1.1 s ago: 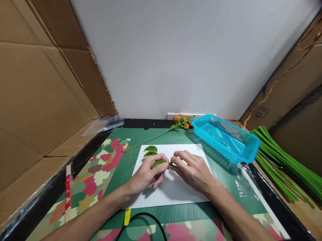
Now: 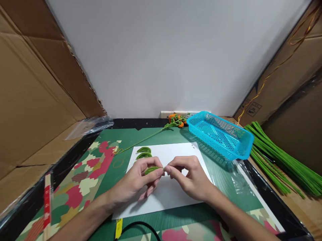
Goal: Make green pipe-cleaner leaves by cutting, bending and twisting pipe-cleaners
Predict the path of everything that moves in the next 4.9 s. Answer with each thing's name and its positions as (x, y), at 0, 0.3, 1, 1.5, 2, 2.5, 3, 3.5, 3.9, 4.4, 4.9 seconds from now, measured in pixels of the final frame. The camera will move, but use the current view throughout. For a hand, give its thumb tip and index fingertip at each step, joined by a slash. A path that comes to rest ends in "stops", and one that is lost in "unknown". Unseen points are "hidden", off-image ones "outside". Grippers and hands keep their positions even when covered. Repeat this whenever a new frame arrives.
small green pipe-cleaner leaf: (152, 170) (156, 167) (154, 176) (158, 169) (153, 171) (153, 170) (153, 170) (153, 170) (159, 166) (166, 162) (165, 164)
left hand: (165, 169)/(162, 176) (166, 169)/(165, 172) (163, 173)/(165, 177) (166, 159)/(164, 169) (162, 170)/(160, 172) (166, 161)/(161, 169) (163, 170)/(164, 174) (166, 165)/(163, 172) (162, 171)/(165, 174) (168, 165)/(167, 176) (170, 171)/(171, 186)
right hand: (165, 167)/(168, 178) (166, 159)/(172, 175) (162, 163)/(169, 175) (166, 164)/(167, 164) (165, 162)/(171, 171) (166, 164)/(164, 166) (167, 162)/(171, 171) (168, 165)/(166, 168) (168, 165)/(169, 174) (169, 155)/(168, 158) (164, 160)/(164, 158)

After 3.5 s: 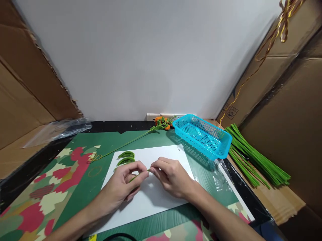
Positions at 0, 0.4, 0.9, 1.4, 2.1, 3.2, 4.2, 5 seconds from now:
small green pipe-cleaner leaf: (135, 178) (141, 174) (148, 169) (148, 171) (145, 173) (152, 172) (146, 168) (149, 170)
left hand: (149, 172)/(145, 180) (144, 179)/(148, 181) (150, 172)/(150, 183) (153, 178)/(154, 194) (152, 179)/(150, 199) (151, 174)/(151, 196) (151, 173)/(147, 181) (152, 176)/(149, 188)
right hand: (151, 171)/(149, 174) (151, 172)/(152, 181) (151, 161)/(151, 164) (146, 167)/(147, 164) (144, 173)/(141, 172) (157, 166)/(147, 161) (147, 175)/(137, 170) (149, 173)/(143, 170)

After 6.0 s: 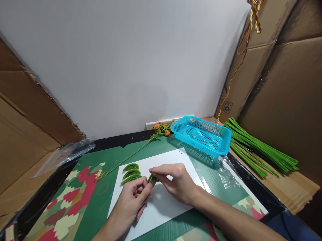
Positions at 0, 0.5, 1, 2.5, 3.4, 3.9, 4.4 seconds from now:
small green pipe-cleaner leaf: (152, 177) (152, 177) (147, 174) (136, 184) (132, 184) (133, 185) (135, 185)
left hand: (155, 181)/(148, 197) (154, 181)/(152, 188) (147, 178)/(141, 177) (133, 186)/(128, 189) (131, 186)/(128, 186) (128, 175)/(125, 182) (131, 182)/(131, 183)
right hand: (154, 176)/(146, 172) (154, 176)/(146, 173) (156, 177)/(148, 174) (154, 183)/(150, 179) (157, 183)/(155, 187) (157, 183)/(156, 188) (157, 184)/(158, 189)

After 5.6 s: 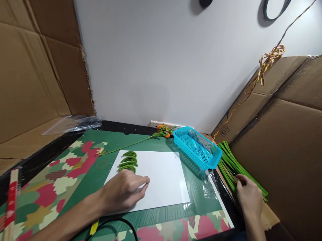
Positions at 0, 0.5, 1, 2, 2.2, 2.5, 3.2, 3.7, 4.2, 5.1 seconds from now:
long green pipe cleaner: hidden hidden (224, 144) (145, 166) (149, 161) (151, 160) (170, 153) (162, 154) (163, 157) (156, 170)
left hand: (143, 183)/(143, 191) (144, 186)/(146, 193) (147, 173)/(151, 173) (141, 155)/(139, 162) (144, 156)/(142, 164) (143, 157)/(145, 158) (148, 166)/(150, 161) (156, 178)/(157, 179) (156, 189)/(158, 183) (149, 190)/(149, 192)
right hand: (239, 178)/(235, 177) (232, 176)/(231, 174) (229, 163)/(230, 159) (160, 175)/(151, 166) (167, 158)/(164, 155) (159, 164)/(159, 167) (174, 151)/(168, 150) (163, 159)/(161, 149) (163, 159)/(161, 152) (162, 166)/(164, 145)

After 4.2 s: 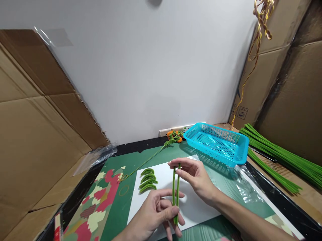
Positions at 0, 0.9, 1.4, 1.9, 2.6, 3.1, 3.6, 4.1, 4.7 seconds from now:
long green pipe cleaner: (177, 167) (173, 185) (172, 187) (167, 174) (182, 185) (181, 192) (181, 193) (182, 195) (182, 199)
left hand: (180, 207)/(183, 196) (170, 213)/(174, 212) (172, 217)/(172, 219) (167, 198)/(170, 201) (182, 213)/(184, 219) (183, 209)/(184, 228) (186, 222)/(179, 233) (186, 227)/(179, 239) (188, 237)/outside
right hand: (176, 172)/(172, 163) (180, 177)/(172, 155) (184, 174)/(169, 159) (180, 180)/(168, 166) (184, 163)/(178, 163) (181, 167)/(178, 164) (181, 168)/(178, 168) (183, 164)/(180, 169) (181, 166)/(179, 173)

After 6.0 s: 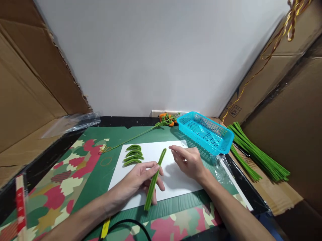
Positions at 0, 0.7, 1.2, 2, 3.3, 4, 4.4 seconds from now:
long green pipe cleaner: (154, 179) (144, 181) (142, 188) (143, 189) (143, 191) (136, 179) (122, 174)
blue plastic basket: (205, 133) (205, 133) (205, 133) (202, 127) (205, 128) (200, 130) (200, 130)
black-and-white scissors: hidden hidden hidden hidden (190, 140) (181, 132) (165, 143)
left hand: (161, 164)/(161, 175) (160, 163)/(156, 177) (160, 168)/(155, 184) (161, 170)/(157, 186) (160, 172)/(156, 186) (146, 157)/(149, 160) (129, 152)/(131, 166)
right hand: (172, 153)/(165, 150) (263, 138)/(254, 137) (214, 158)/(219, 145) (192, 150)/(194, 138) (191, 146)/(194, 137) (183, 152)/(188, 129) (181, 144)/(166, 132)

